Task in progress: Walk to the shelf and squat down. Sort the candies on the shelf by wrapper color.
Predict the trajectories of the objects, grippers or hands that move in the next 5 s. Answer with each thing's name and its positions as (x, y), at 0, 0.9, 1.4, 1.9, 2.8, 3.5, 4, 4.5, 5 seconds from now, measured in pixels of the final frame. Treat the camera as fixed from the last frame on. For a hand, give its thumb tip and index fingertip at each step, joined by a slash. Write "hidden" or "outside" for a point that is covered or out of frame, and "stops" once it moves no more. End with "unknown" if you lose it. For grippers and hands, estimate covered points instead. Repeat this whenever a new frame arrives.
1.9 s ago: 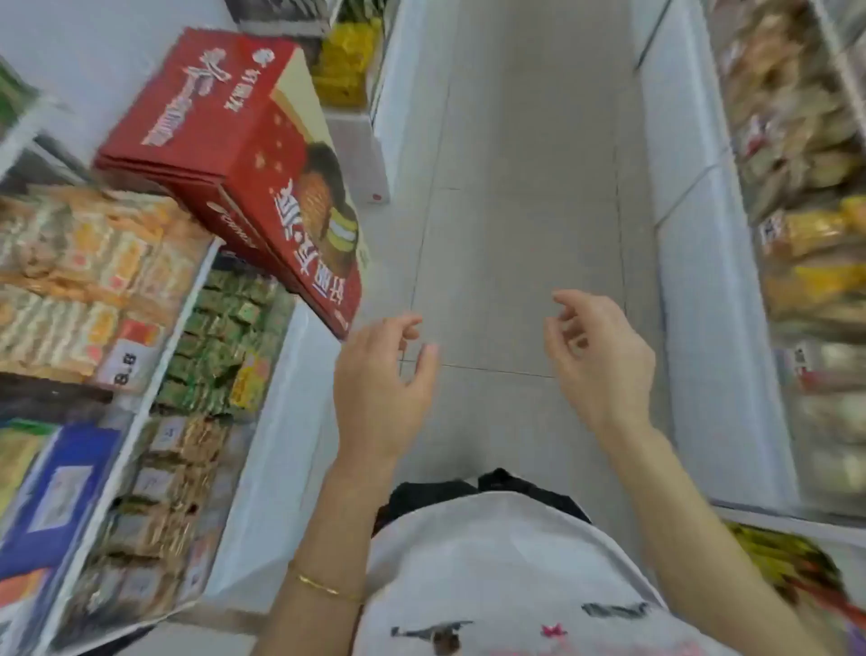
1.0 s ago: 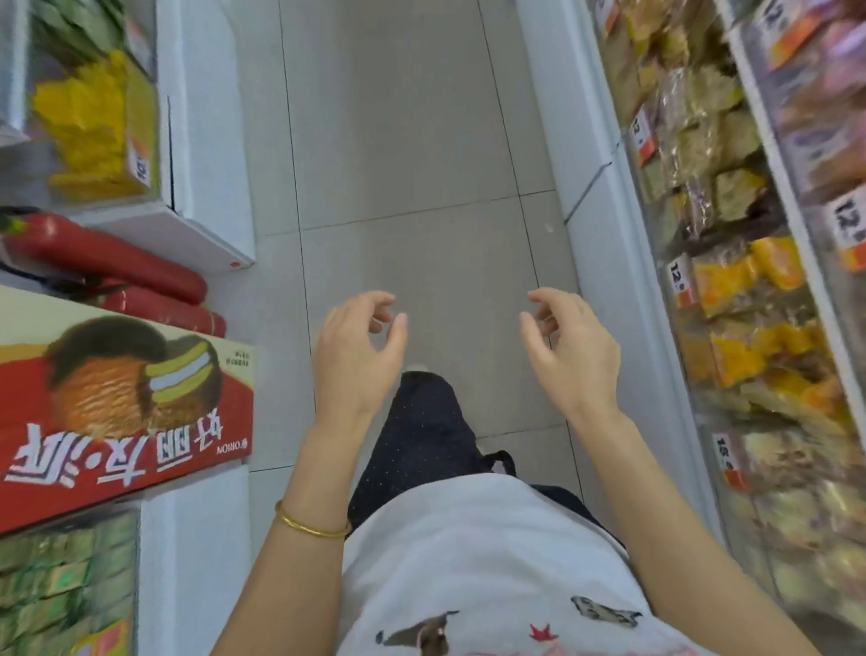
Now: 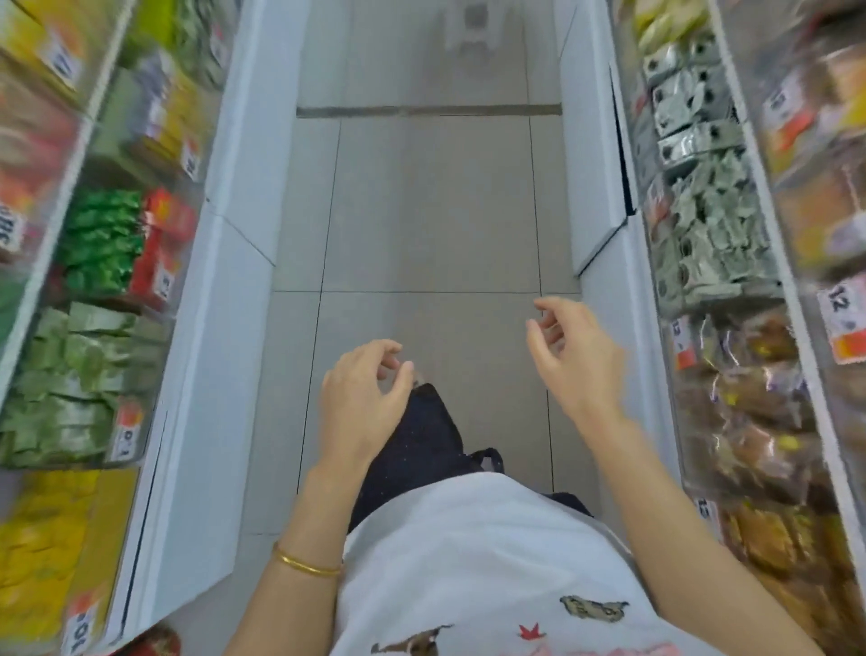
left hand: (405, 362)/(403, 349) outside outside outside outside outside outside outside outside
right hand: (535, 322)/(534, 305) outside outside outside outside outside outside outside outside

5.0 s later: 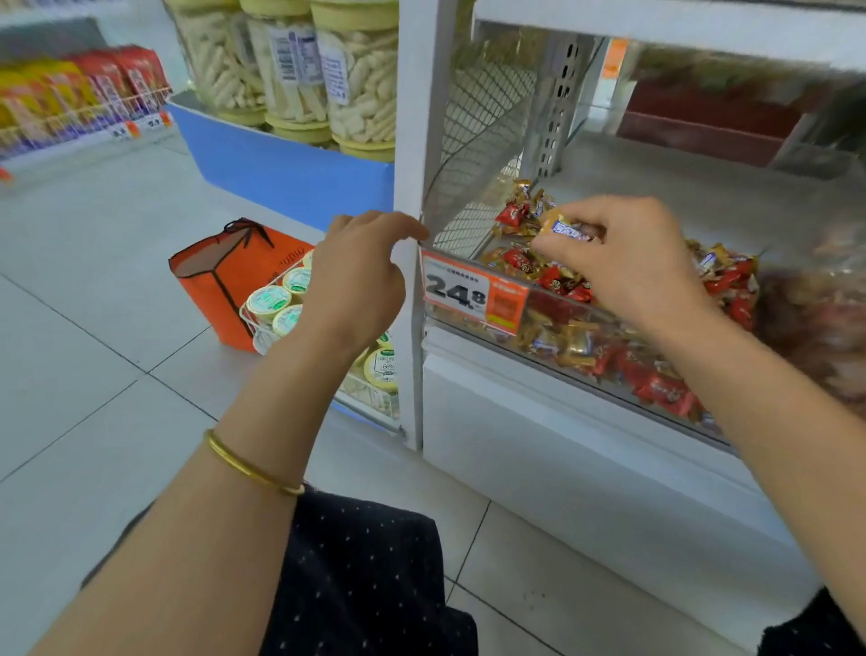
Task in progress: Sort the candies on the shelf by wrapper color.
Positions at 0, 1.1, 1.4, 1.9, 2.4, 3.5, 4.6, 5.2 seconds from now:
gold-wrapped candy: (571, 230) (536, 251) (629, 268) hidden hidden hidden hidden hidden
red-wrapped candy: (556, 277) (556, 277) (556, 277) (556, 278) (853, 282) outside hidden hidden
left hand: (363, 263)/(419, 222) (427, 243)/(473, 200) (518, 231)/(542, 211) (521, 239)/(537, 221) (643, 254)/(669, 232) (853, 316)/outside (745, 227)/(757, 219) (623, 327)/(639, 326)
right hand: (531, 230)/(542, 211) (530, 263)/(534, 242) (624, 272)/(614, 250) (547, 288)/(557, 272) (827, 284)/(801, 262) outside outside (668, 341)/(646, 324)

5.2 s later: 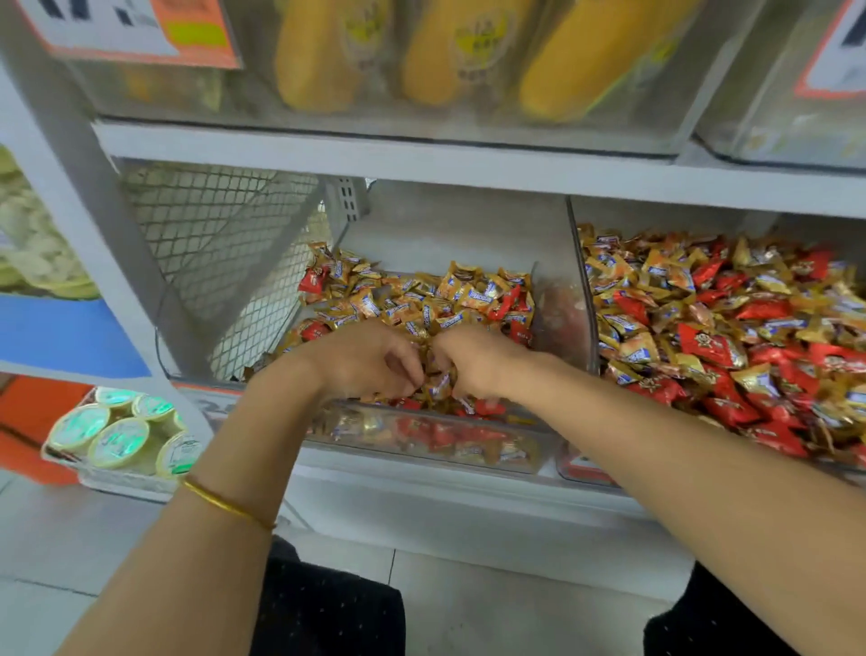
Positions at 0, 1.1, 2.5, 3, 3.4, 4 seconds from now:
handful of red-wrapped candies: hidden (416, 349) (317, 320) (340, 313) (361, 351) (373, 361)
handful of red-wrapped candies: hidden (477, 404) (399, 329) (392, 316) (421, 310) (445, 324)
left hand: (413, 389)/(427, 384) (415, 356)/(401, 349) (346, 336)/(335, 335) (356, 323)/(373, 310) (376, 369)/(381, 346) (374, 377)/(371, 358)
right hand: (462, 384)/(446, 368) (481, 411)/(475, 409) (383, 337)/(379, 338) (370, 331)/(381, 322) (400, 307)/(406, 300) (416, 299)/(421, 301)

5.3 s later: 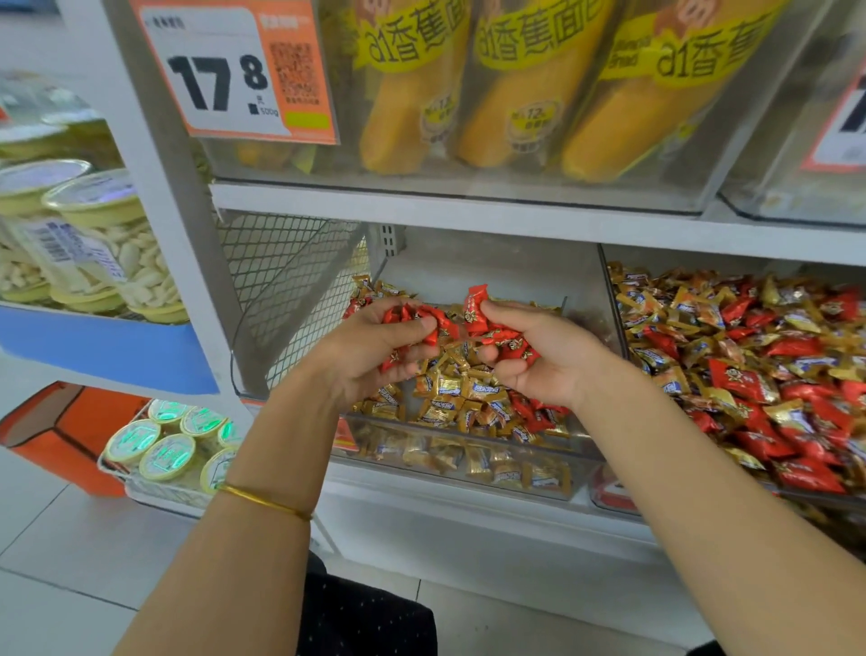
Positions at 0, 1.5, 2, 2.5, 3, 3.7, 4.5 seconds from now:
handful of red-wrapped candies: hidden hidden (354, 313) (376, 317) (404, 322) (526, 403) (523, 374)
left hand: (438, 320)/(433, 308) (499, 314)/(520, 298) (301, 319)/(328, 285) (323, 330)/(342, 307) (333, 325)/(349, 297) (446, 387)/(438, 383) (455, 369)/(499, 351)
right hand: (473, 312)/(471, 314) (578, 330)/(529, 310) (364, 301)/(349, 298) (358, 337)/(342, 333) (394, 306)/(408, 300) (537, 397)/(524, 384) (532, 344)/(513, 347)

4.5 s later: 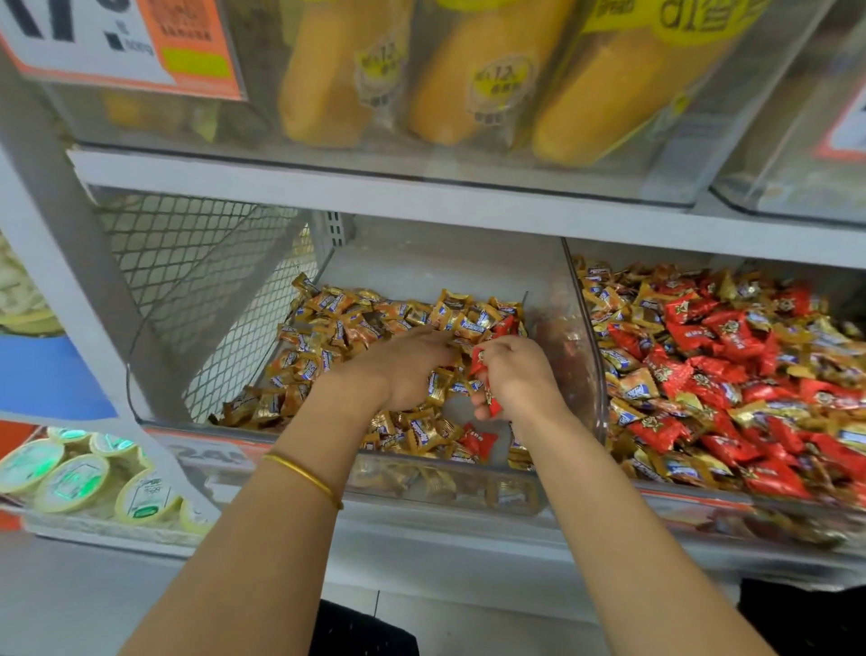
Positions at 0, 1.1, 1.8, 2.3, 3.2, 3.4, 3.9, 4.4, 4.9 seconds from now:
handful of red-wrapped candies: (484, 379) (492, 377) (496, 347) (576, 339) (666, 331) (695, 338) (742, 341) hidden hidden
handful of red-wrapped candies: hidden (431, 381) (472, 392) (505, 400) (512, 329) (494, 334) hidden hidden hidden
left hand: (411, 375)/(458, 352) (414, 385)/(428, 365) (472, 410)/(487, 404) (507, 408)/(500, 387) (503, 366)/(505, 346) (515, 336)/(500, 334) (705, 365)/(714, 248) (452, 315)/(474, 299) (424, 365)/(431, 349)
right hand: (494, 346)/(473, 349) (486, 334)/(475, 335) (463, 338)/(466, 326) (545, 318)/(546, 312) (638, 310)/(638, 305) (668, 316)/(674, 310) (749, 248)/(733, 245) (599, 288)/(562, 261) (544, 299)/(522, 269)

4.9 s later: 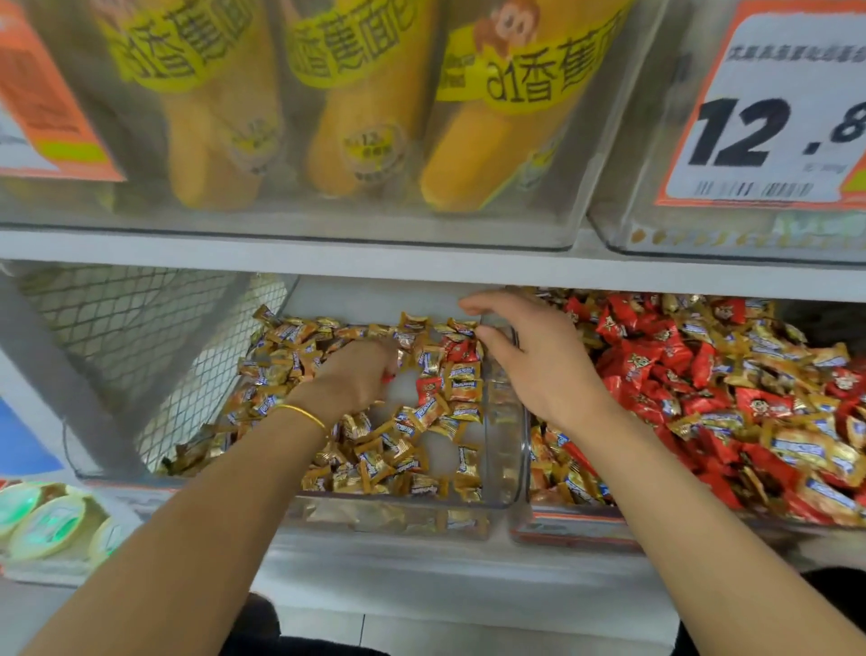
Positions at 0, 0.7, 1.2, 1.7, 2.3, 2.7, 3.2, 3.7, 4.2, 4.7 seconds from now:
handful of red-wrapped candies: (387, 376) hidden hidden (425, 351) (430, 349) (434, 348) (440, 346) (733, 319) hidden hidden
left hand: (384, 390)/(389, 375) (431, 329)/(428, 323) (449, 363)/(434, 358) (431, 339)/(440, 328) (470, 340)/(453, 350) (466, 356)/(464, 356) (443, 337)/(444, 330) (759, 328)/(728, 320) (407, 344)/(445, 328) (270, 432)/(291, 379)
right hand: (479, 326)/(458, 298) (484, 326)/(459, 299) (487, 324)/(460, 296) (490, 326)/(462, 297) (491, 325)/(460, 297) (491, 329)/(460, 298) (492, 327)/(464, 297) (787, 398)/(777, 367) (550, 380)/(510, 361) (348, 442)/(347, 388)

